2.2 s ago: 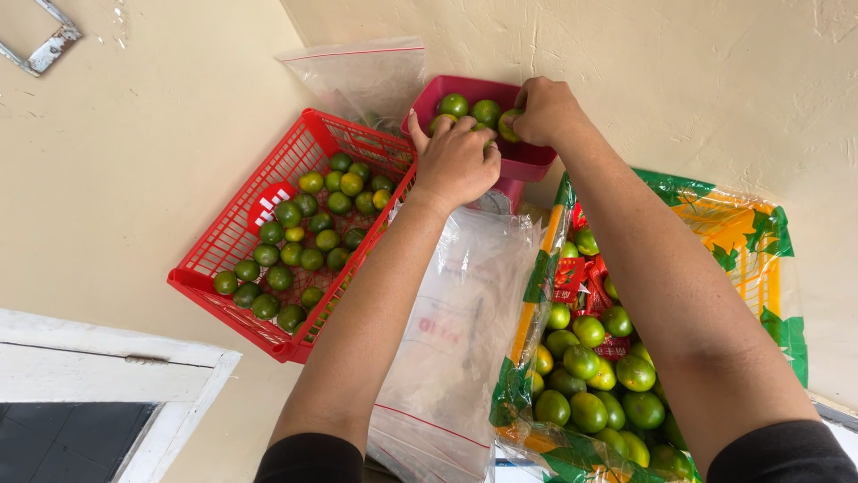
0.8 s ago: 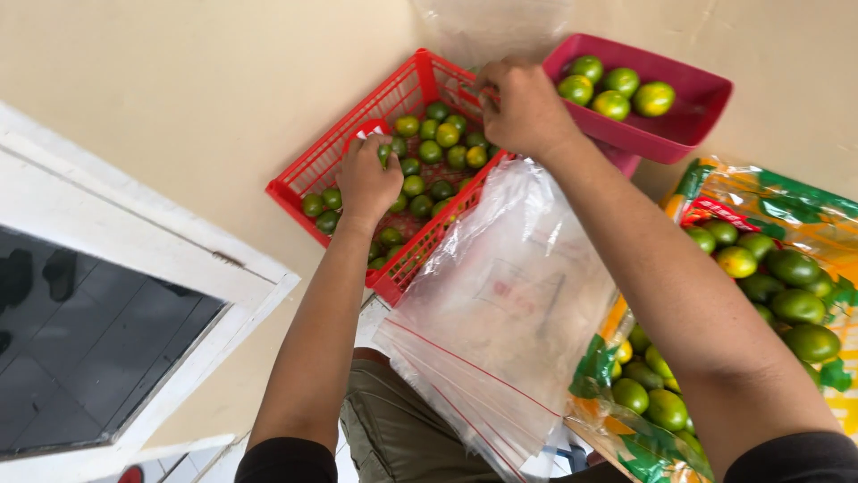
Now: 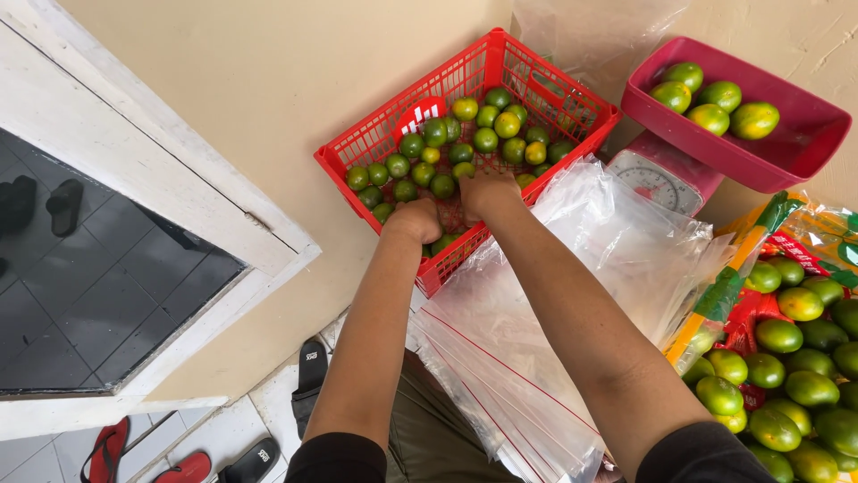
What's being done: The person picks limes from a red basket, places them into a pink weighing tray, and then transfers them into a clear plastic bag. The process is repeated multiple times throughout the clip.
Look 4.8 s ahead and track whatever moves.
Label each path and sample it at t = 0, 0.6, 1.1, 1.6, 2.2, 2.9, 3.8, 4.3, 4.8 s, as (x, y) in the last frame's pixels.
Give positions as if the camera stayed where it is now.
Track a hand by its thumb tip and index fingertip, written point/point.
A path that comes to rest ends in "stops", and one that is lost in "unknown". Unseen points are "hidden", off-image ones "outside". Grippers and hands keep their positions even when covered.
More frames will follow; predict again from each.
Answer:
small light green lime: hidden hidden (429, 171) (424, 148) (424, 151) (441, 165) (437, 167) (438, 173) (438, 181)
round green lime: hidden hidden hidden (498, 137) (481, 143) (470, 152) (477, 148) (475, 152) (469, 162)
left hand: (426, 235)/(430, 230) (427, 226)/(434, 226) (437, 181)/(430, 162) (400, 136)/(424, 125) (419, 143)/(421, 125) (449, 161)/(452, 146) (434, 156)/(449, 147) (443, 165)/(448, 158) (443, 179)/(449, 173)
right hand: (476, 222)/(467, 185) (477, 217)/(463, 191) (470, 210)/(464, 179) (522, 113)/(485, 137) (467, 146)/(475, 129) (458, 174)/(455, 141) (459, 147)/(470, 137) (458, 141)/(464, 163) (462, 132)/(463, 164)

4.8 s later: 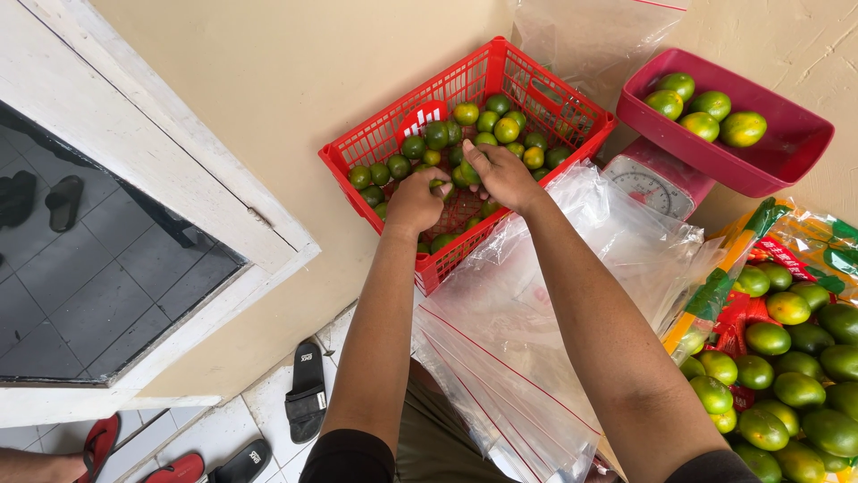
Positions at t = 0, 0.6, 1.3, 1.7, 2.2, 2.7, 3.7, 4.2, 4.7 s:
round green lime: (471, 169) (471, 172) (471, 170) (468, 166) (464, 162) (455, 158) (457, 162) (458, 169) (465, 163)
left hand: (445, 185)/(450, 179) (444, 186)/(447, 180) (439, 197)/(436, 186) (445, 151)/(452, 155) (463, 170)/(458, 154) (447, 164)/(451, 141) (454, 166)/(452, 143) (451, 168)/(456, 149) (463, 178)/(459, 147)
right hand: (464, 140)/(465, 171) (470, 140)/(465, 166) (480, 135)/(471, 172) (472, 147)/(464, 149) (473, 147)/(455, 144) (455, 163)/(461, 147) (460, 159)/(461, 151) (456, 163)/(461, 156) (460, 161)/(465, 149)

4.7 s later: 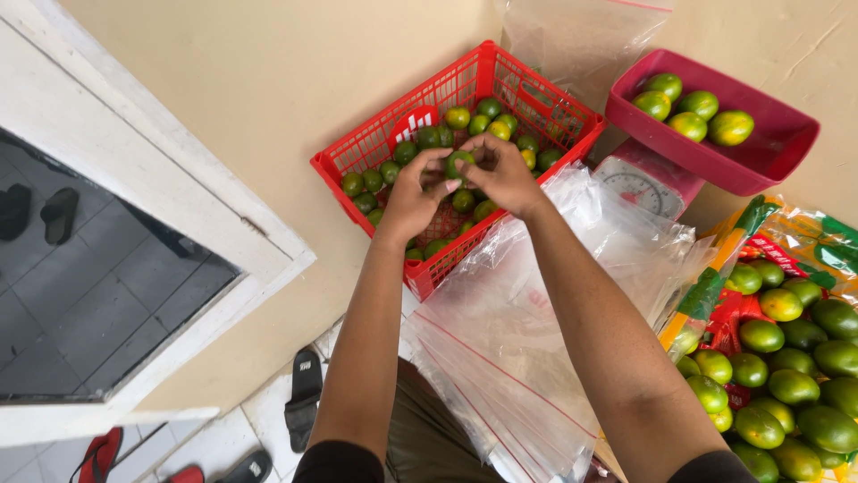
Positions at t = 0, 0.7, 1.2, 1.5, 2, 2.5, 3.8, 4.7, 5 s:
round green lime: (460, 165) (607, 115) (718, 129) (703, 139) (707, 135) (710, 123) stops
clear plastic zip bag: (535, 302) (535, 302) (535, 302) (535, 302) (535, 302) (535, 302) (506, 255) (521, 254) (524, 257)
left hand: (457, 180)/(453, 150) (603, 154)/(600, 98) (677, 153)/(695, 130) (668, 175)/(677, 159) (642, 163)/(688, 131) (541, 198)/(579, 163) (471, 281)/(467, 269) (531, 275)/(509, 231) (470, 240)/(480, 227)
right hand: (454, 163)/(459, 152) (607, 107)/(614, 90) (729, 127)/(723, 116) (705, 136)/(698, 133) (731, 122)/(715, 116) (622, 128)/(618, 123) (549, 226)/(529, 220) (503, 255)/(509, 239) (541, 226)/(536, 232)

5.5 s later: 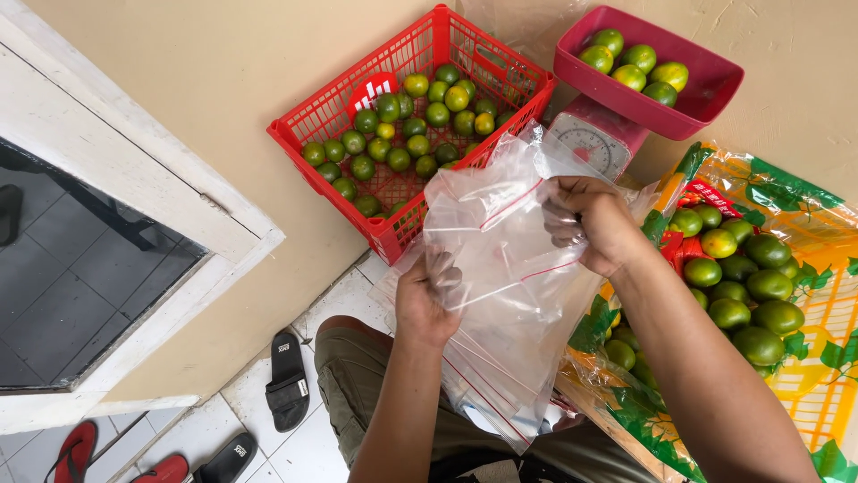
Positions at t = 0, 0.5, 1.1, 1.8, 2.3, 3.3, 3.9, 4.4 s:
clear plastic zip bag: (499, 241) (499, 245) (508, 232) (513, 247) (505, 241) (493, 213) (499, 222) (475, 221)
left hand: (430, 246)/(434, 256) (445, 216)/(445, 242) (479, 280)/(448, 271) (407, 235)/(395, 263) (390, 197)/(405, 229) (402, 238)/(394, 220) (414, 253)/(431, 254) (375, 227)/(377, 217)
right hand: (547, 192)/(542, 199) (499, 257)/(481, 197) (566, 168)/(572, 177) (600, 218)/(587, 221) (589, 206)/(564, 216) (560, 198)/(556, 189) (562, 208)/(553, 208) (532, 218)/(547, 192)

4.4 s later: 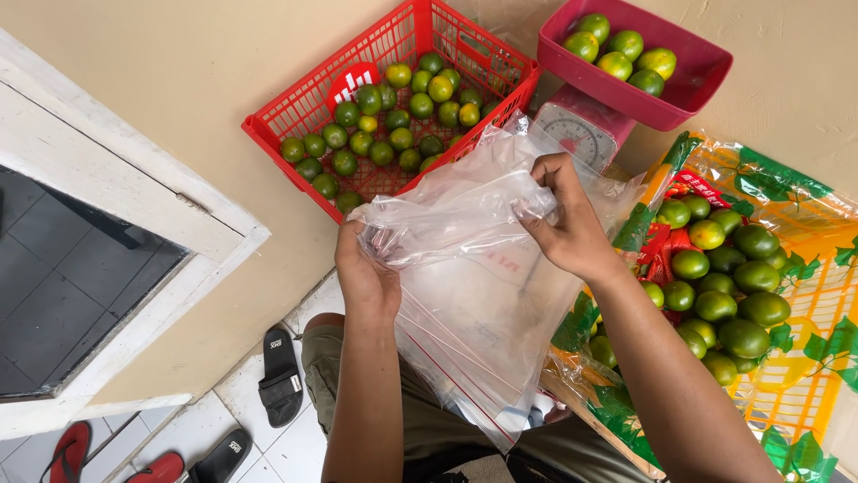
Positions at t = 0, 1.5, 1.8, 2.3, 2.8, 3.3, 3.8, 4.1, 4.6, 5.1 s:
clear plastic zip bag: (459, 215) (462, 236) (494, 216) (480, 225) (484, 230) (492, 222) (489, 237) (490, 242) (488, 241) (483, 237)
left hand: (363, 220)/(365, 210) (352, 233)/(365, 223) (442, 270)/(424, 246) (395, 261)/(380, 238) (414, 264)/(409, 203) (432, 249)/(439, 193) (420, 261)/(427, 201) (433, 274)/(427, 201) (462, 269)/(487, 246) (461, 281)/(456, 199)
right hand: (522, 209)/(537, 182) (527, 247)/(527, 239) (582, 182)/(600, 160) (575, 201)/(565, 186) (558, 216)/(555, 203) (508, 225)/(501, 219) (512, 289)/(509, 207) (507, 261)/(500, 205) (504, 296)/(469, 209) (513, 279)/(477, 192)

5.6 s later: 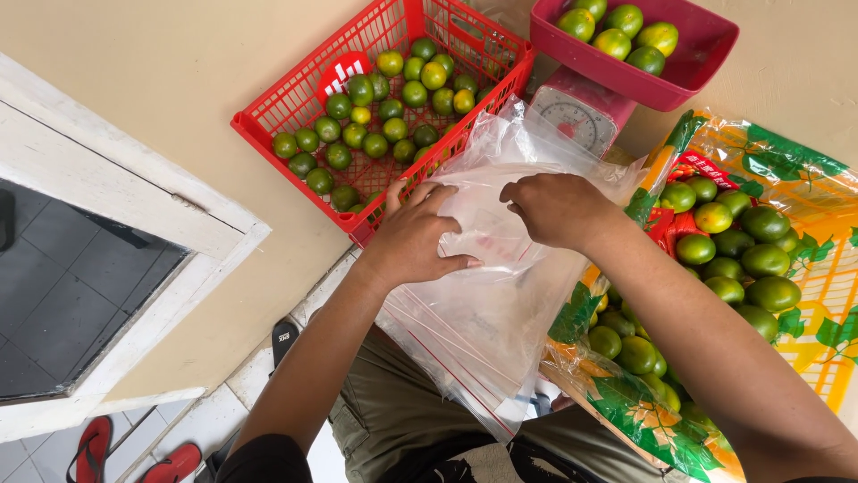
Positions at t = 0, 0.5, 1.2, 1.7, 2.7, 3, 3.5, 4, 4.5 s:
green lime with yellow patch: (575, 26) (575, 26) (575, 26) (575, 26) (582, 26) (581, 7) (520, 69) (476, 114) (457, 210)
clear plastic zip bag: (493, 225) (494, 224) (489, 222) (505, 223) (513, 231) (513, 231) (513, 231) (513, 231) (485, 236)
left hand: (476, 267)/(454, 235) (472, 271)/(456, 226) (484, 267)/(476, 195) (479, 192)/(492, 163) (571, 65)/(570, 28) (572, 9)/outside (498, 57)/(514, 58) (455, 101)/(463, 103) (442, 232)/(440, 196)
right hand: (514, 209)/(506, 203) (525, 249)/(496, 198) (501, 253)/(477, 185) (506, 186)/(500, 155) (572, 40)/(605, 20) (563, 28)/(585, 1) (527, 66)/(530, 37) (474, 112)/(479, 90) (450, 204)/(460, 195)

